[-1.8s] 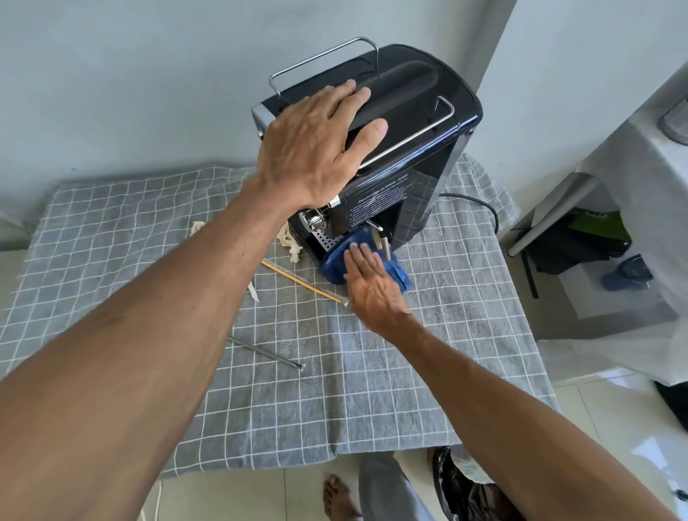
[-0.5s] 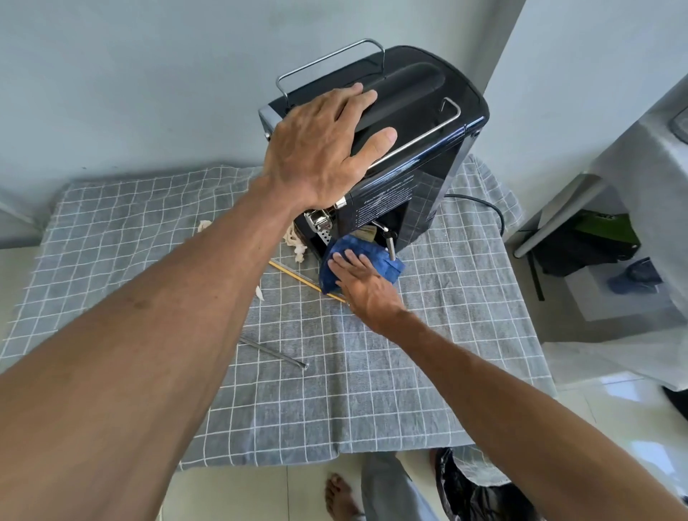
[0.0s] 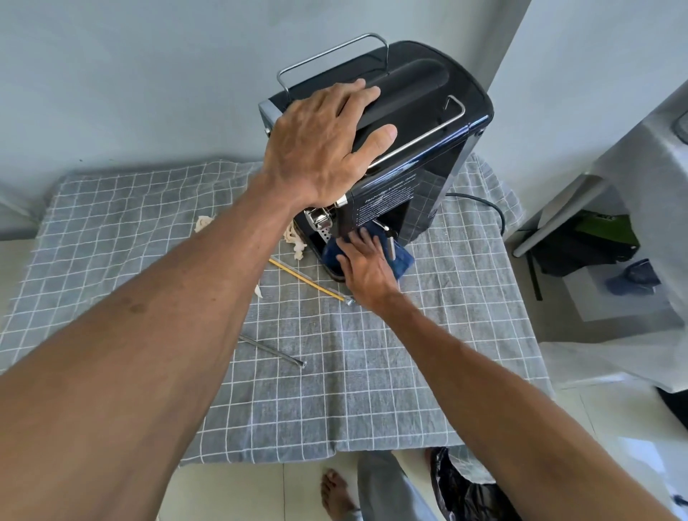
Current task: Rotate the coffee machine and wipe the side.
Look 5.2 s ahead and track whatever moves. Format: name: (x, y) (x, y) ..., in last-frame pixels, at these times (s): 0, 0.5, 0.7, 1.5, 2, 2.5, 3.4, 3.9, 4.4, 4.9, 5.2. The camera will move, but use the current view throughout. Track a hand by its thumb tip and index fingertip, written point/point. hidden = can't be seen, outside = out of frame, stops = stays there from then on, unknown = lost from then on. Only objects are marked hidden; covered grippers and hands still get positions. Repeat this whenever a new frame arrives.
blue cloth with tan tags: (369, 254) (359, 264) (366, 263) (425, 186) (418, 193) (380, 222) (421, 244) (368, 252) (341, 248) (345, 261) (367, 277)
right hand: (343, 253)/(344, 239) (331, 278)/(327, 258) (352, 275)/(353, 252) (425, 191)/(437, 171) (426, 187)/(448, 173) (367, 225)/(395, 203) (401, 252)/(409, 231) (340, 257)/(337, 243) (313, 257)/(305, 244) (327, 281)/(316, 268) (357, 297)/(345, 279)

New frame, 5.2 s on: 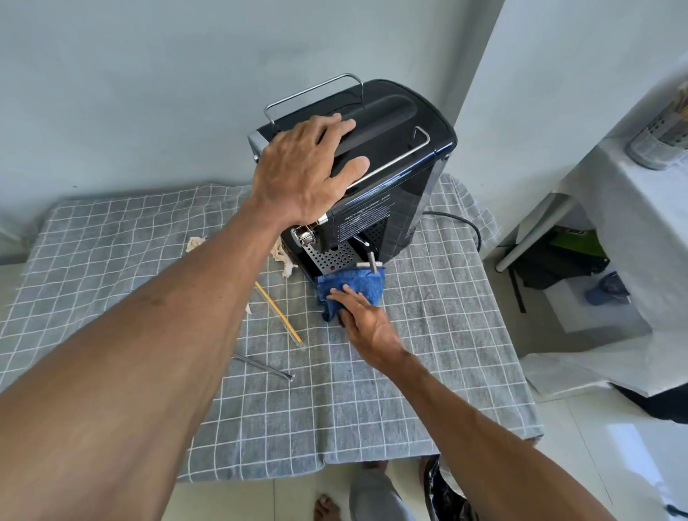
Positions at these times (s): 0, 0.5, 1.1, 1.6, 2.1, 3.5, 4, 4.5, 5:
black coffee machine: (354, 185) (354, 185) (354, 185) (356, 177) (356, 177) (389, 178) (389, 177) (387, 165) (383, 167)
blue cloth with tan tags: (350, 290) (365, 324) stops
left hand: (361, 157)/(345, 123) (361, 158)/(345, 123) (292, 101)/(278, 80) (316, 124)/(314, 115) (298, 126)/(304, 115) (348, 146)/(346, 129) (363, 146)/(353, 118) (361, 138)/(351, 113) (364, 146)/(352, 125)
right hand: (342, 310)/(330, 294) (362, 359)/(347, 339) (362, 196)/(389, 159) (280, 212)/(353, 158) (299, 217)/(347, 161) (426, 193)/(459, 130) (429, 162)/(457, 127) (440, 147)/(466, 103) (436, 144)/(452, 105)

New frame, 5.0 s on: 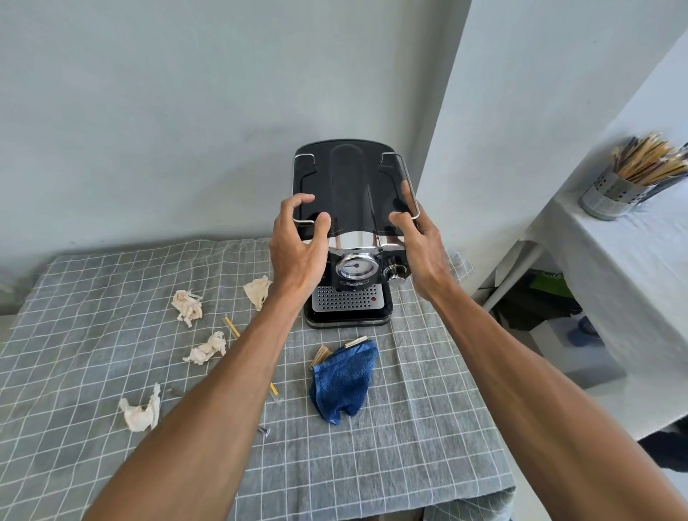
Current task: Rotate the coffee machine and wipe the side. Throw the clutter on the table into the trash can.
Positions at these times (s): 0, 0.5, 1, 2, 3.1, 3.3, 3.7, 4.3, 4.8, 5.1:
yellow straw: (251, 356) (251, 356) (251, 356) (251, 356) (251, 356) (251, 356) (251, 356) (237, 342) (242, 345) (248, 331)
dark gray straw: (260, 431) (260, 431) (260, 431) (260, 431) (260, 431) (260, 431) (260, 431) (260, 431) (230, 392) (165, 353)
crumpled tissue: (206, 349) (206, 349) (206, 349) (206, 349) (206, 349) (206, 349) (201, 358) (238, 338) (247, 337) (252, 306)
crumpled tissue: (141, 411) (141, 411) (141, 411) (141, 411) (141, 411) (141, 411) (120, 413) (162, 378) (165, 383) hidden
left hand: (325, 216)/(315, 200) (327, 223)/(312, 208) (329, 222)/(313, 206) (208, 257)/(174, 225) (154, 392)/(128, 359) (160, 404)/(136, 367) (147, 409)/(144, 389) (182, 387)/(188, 368) (190, 405)/(188, 395) (145, 367)/(143, 375)
right hand: (388, 214)/(401, 181) (389, 215)/(404, 186) (394, 212)/(411, 181) (316, 254)/(316, 242) (199, 354)/(214, 319) (198, 361)/(208, 329) (200, 363)/(198, 352) (232, 346)/(235, 330) (235, 341)/(247, 336) (243, 308)/(251, 299)

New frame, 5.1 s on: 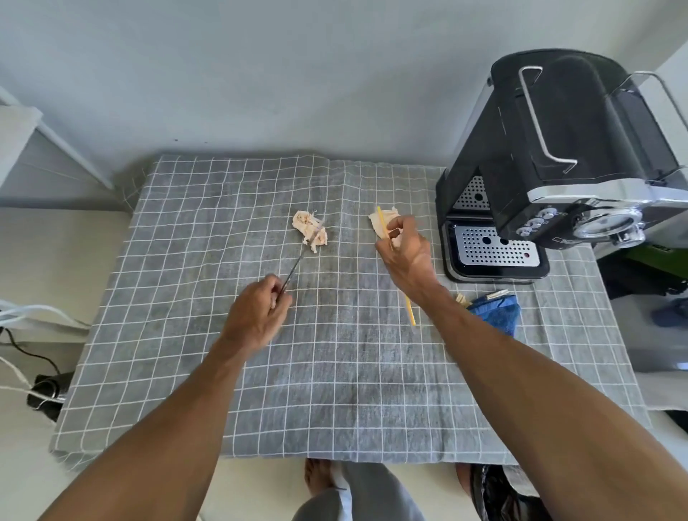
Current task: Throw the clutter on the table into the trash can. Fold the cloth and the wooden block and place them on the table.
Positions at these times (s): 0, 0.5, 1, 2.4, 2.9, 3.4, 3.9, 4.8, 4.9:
yellow straw: (396, 266) (394, 228) (390, 243) (516, 326) (640, 469) (606, 519) (568, 515) (512, 509) (512, 509)
dark gray straw: (289, 275) (294, 201) (304, 210) (486, 336) (656, 476) (636, 514) hidden hidden hidden
crumpled tissue: (310, 229) (310, 229) (312, 229) (466, 349) (592, 468) (563, 505) (540, 507) (500, 494) (500, 494)
long crumpled tissue: (385, 222) (385, 229) (385, 235) (533, 359) outside outside hidden hidden hidden
left hand: (288, 289)/(286, 296) (304, 225)/(300, 215) (318, 238)/(305, 224) (489, 372)/(476, 359) (654, 511)/(637, 493) outside outside/(611, 518) (684, 465)/(663, 425) (642, 427)/(621, 386)
right hand: (389, 241)/(394, 231) (379, 230)/(385, 208) (377, 238)/(383, 225) (537, 366)/(545, 356) outside outside outside outside (673, 438)/outside

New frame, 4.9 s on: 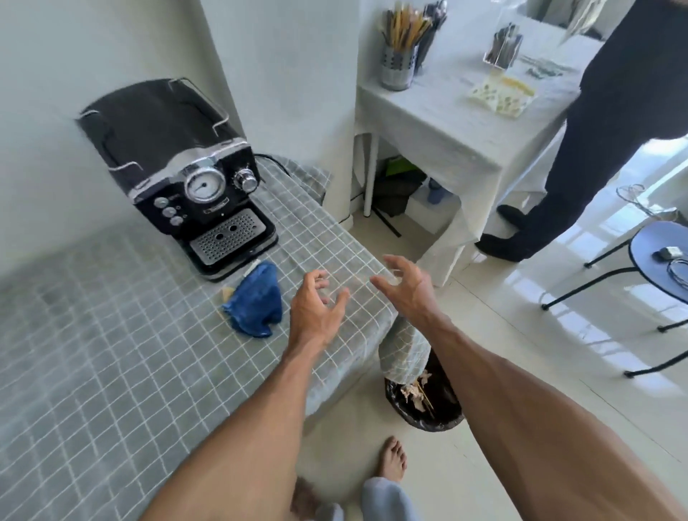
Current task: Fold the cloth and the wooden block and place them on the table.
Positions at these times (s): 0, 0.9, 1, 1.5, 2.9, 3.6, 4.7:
blue cloth with tan tags: (254, 300) (254, 300) (259, 300) (256, 299) (244, 275) (249, 277) (293, 299)
left hand: (346, 288)/(327, 272) (248, 305)/(223, 300) (253, 310)/(233, 305) (248, 295)/(234, 300) (227, 289)/(217, 278) (217, 282)/(205, 263) (297, 338)/(294, 320)
right hand: (372, 280)/(384, 260) (260, 277)/(261, 257) (264, 278)/(265, 260) (266, 278)/(261, 271) (260, 259)/(249, 241) (266, 250)/(266, 241) (338, 305)/(329, 301)

